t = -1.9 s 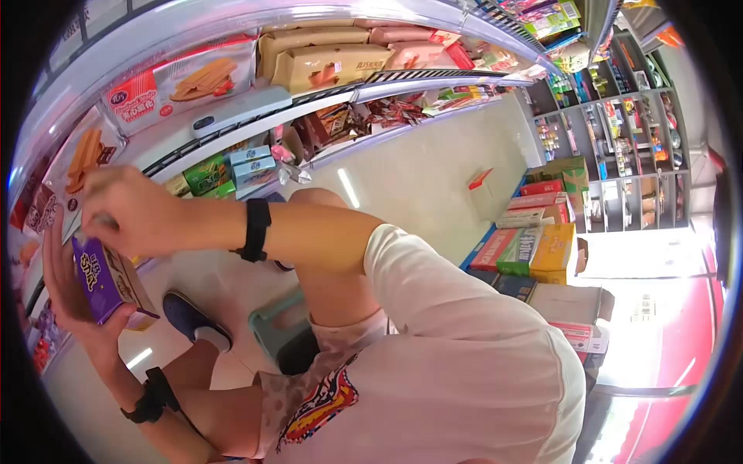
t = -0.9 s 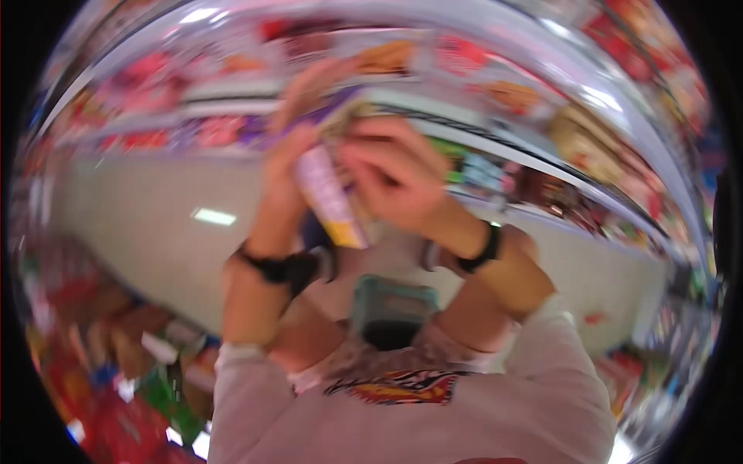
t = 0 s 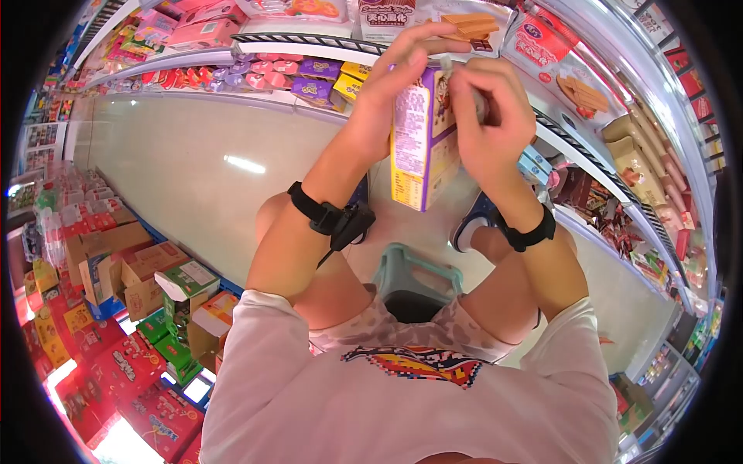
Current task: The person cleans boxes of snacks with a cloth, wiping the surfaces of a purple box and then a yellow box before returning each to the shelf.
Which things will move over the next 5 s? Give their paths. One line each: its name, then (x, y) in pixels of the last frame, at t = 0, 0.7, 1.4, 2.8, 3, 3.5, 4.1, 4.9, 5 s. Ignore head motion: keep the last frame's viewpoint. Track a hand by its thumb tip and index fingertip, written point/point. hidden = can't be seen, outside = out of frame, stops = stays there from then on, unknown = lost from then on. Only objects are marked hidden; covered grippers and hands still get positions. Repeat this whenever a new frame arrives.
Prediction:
purple and yellow snack box: (421, 137) (414, 125) (410, 122) (394, 97) (408, 106) (385, 96) (381, 94) (362, 96) (379, 103)
white wiping cloth: (478, 104) (406, 97) (462, 122) (399, 109) (450, 124) (395, 109) (448, 123) (438, 136) (436, 152)
left hand: (415, 44)/(447, 27) (409, 30)/(442, 13) (368, 28)/(428, 7) (355, 46)/outside (371, 56)/(400, 1) (312, 40)/outside (305, 36)/outside (266, 36)/outside (273, 35)/outside
right hand: (451, 82)/(455, 77) (439, 92)/(439, 86) (436, 99)/(435, 91) (418, 113)/(414, 108) (446, 82)/(440, 75) (419, 112)/(415, 105) (421, 102)/(418, 98) (413, 115)/(410, 111) (429, 96)/(427, 94)

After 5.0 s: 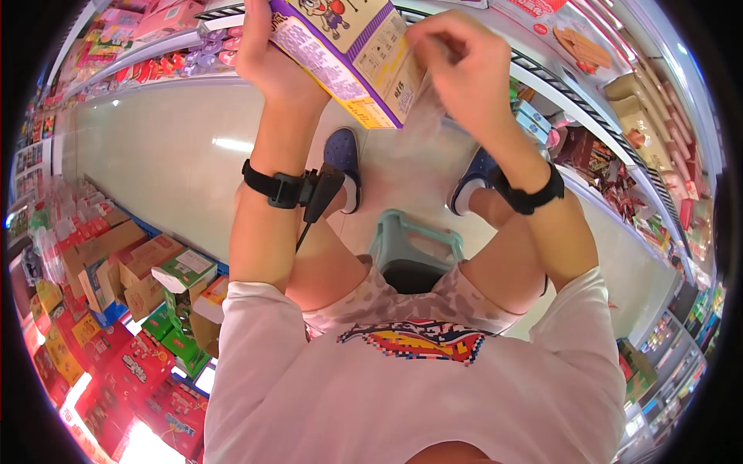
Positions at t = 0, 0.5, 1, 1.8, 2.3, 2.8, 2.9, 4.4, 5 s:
purple and yellow snack box: (351, 56) (341, 53) (332, 47) (319, 38) (329, 47) (371, 63) (387, 84) (396, 115) (402, 122)
white wiping cloth: (424, 107) (418, 121) (422, 84) (402, 103) (410, 118) (358, 75) (370, 55) (384, 56) (414, 40)
left hand: outside (210, 2)/outside outside (197, 1)/outside outside outside outside (396, 32)/(395, 25) (404, 43)/(408, 35)
right hand: (410, 45)/(407, 42) (421, 41)/(417, 36) (383, 70)/(378, 62) (375, 84)/(374, 81) (390, 65)/(385, 62) (380, 82)/(378, 75) (389, 63)/(393, 55) (434, 63)/(417, 46) (435, 45)/(433, 40)

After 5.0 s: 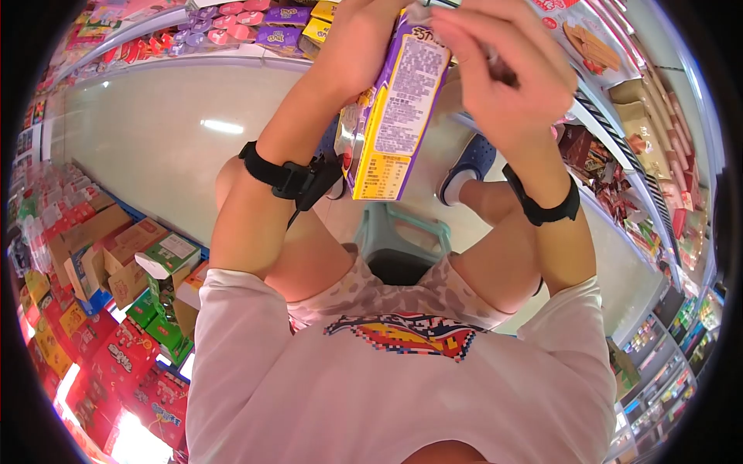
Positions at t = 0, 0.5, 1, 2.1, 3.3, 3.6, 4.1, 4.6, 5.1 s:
purple and yellow snack box: (397, 107) (364, 79) (361, 56) (354, 19) (383, 12) (403, 25) (354, 25) (373, 61) (363, 60)
white wiping cloth: (420, 16) (379, 65) (344, 114) (444, 27) (445, 28) (460, 49) (366, 33) (477, 6) (456, 0)
left hand: (405, 23)/(410, 15) outside outside outside (428, 59)/outside (419, 38)/outside outside outside (284, 18)/outside
right hand: (443, 24)/(442, 17) (396, 123)/(379, 123) (373, 134)/(361, 126) outside (442, 16)/(437, 8) outside (395, 39)/(388, 33) outside outside

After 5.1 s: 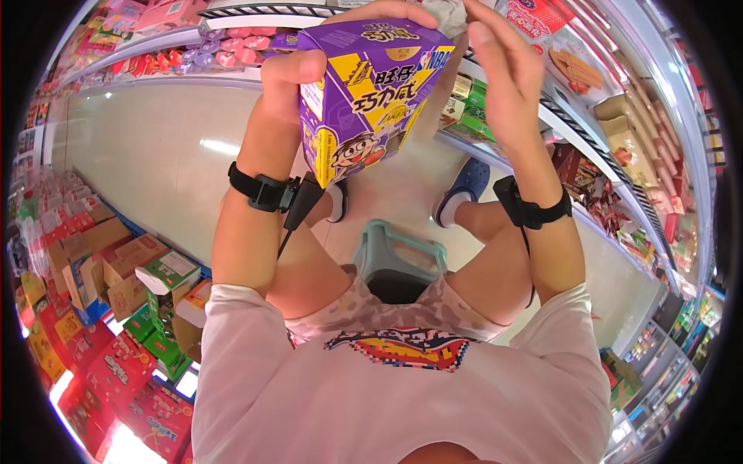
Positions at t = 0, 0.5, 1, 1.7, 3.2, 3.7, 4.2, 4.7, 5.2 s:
purple and yellow snack box: (371, 99) (360, 73) (357, 56) (353, 57) (336, 54) (325, 46) (322, 37) (317, 36) (387, 89)
white wiping cloth: (449, 41) (452, 55) (404, 81) (387, 112) (410, 89) (425, 63) (384, 92) (380, 111) (398, 99)
left hand: (312, 64)/(431, 22) outside (293, 0)/outside (321, 14)/outside outside (218, 2)/outside (213, 10)/outside (201, 0)/outside outside/(404, 14)
right hand: (460, 31)/outside (451, 39)/(461, 23) (378, 73)/(394, 62) (382, 103)/(388, 85) (388, 77)/(395, 65) (416, 43)/(424, 39) (367, 88)/(391, 76) (376, 95)/(390, 74) (398, 75)/(399, 56)

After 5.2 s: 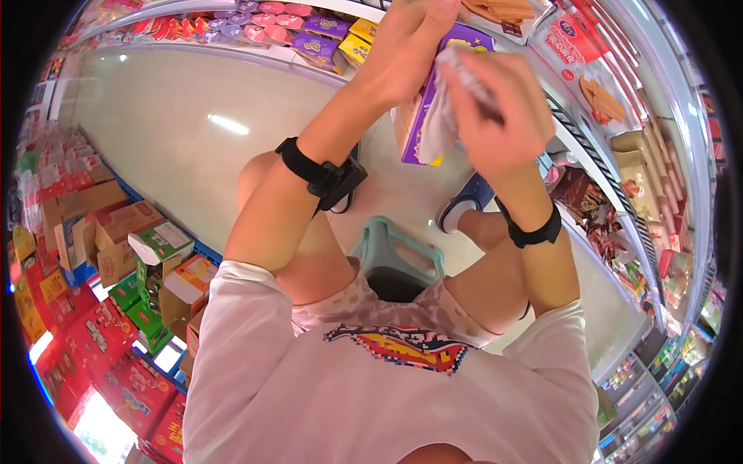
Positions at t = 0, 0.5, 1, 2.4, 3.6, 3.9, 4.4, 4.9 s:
purple and yellow snack box: (435, 87) (424, 98) (429, 98) (440, 120) (414, 89) (393, 78) (402, 71) (431, 81)
white wiping cloth: (450, 99) (437, 118) (485, 102) (479, 93) (467, 47) (442, 101) (478, 57) (503, 51)
left hand: outside/(461, 19) (441, 33)/(436, 34) outside/(466, 7) (488, 81)/(500, 3) (408, 13)/outside (393, 1)/outside outside outside
right hand: (451, 76)/(461, 58) (444, 108)/(437, 93) (484, 86)/(505, 69) (489, 46)/(480, 53) (452, 44)/(460, 27) (423, 99)/(438, 78) (455, 49)/(457, 45) (485, 35)/(470, 43)

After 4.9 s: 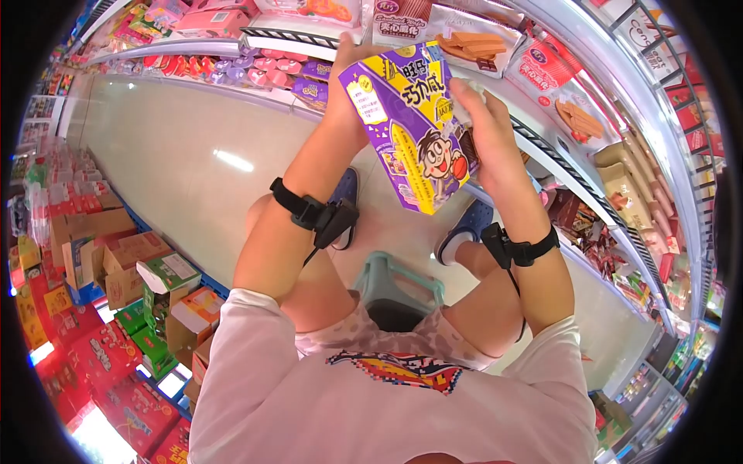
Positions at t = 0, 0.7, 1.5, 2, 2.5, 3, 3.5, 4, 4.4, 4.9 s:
purple and yellow snack box: (412, 125) (410, 117) (367, 72) (428, 90) (416, 93) (416, 109) (380, 69) (408, 70) (415, 77) (418, 99)
white wiping cloth: (467, 94) (497, 82) (456, 111) (472, 94) (464, 88) (478, 90) (447, 126) (471, 106) (445, 105) (466, 94)
left hand: (344, 36)/(399, 48) (403, 49)/(410, 58) (334, 20)/(339, 23) (400, 37)/(413, 27) (395, 35)/(404, 39) (422, 51)/(418, 56) (352, 15)/(358, 27) (350, 20)/(382, 23) (395, 44)/(412, 30) (448, 114)/(432, 34)
right hand: (452, 81)/(442, 88) (478, 69)/(493, 59) (460, 89)/(457, 75) (462, 77)/(461, 70) (463, 80)/(482, 50) (474, 79)/(478, 59) (440, 113)/(442, 96) (464, 84)/(470, 71) (428, 98)/(435, 82) (458, 87)/(459, 73)

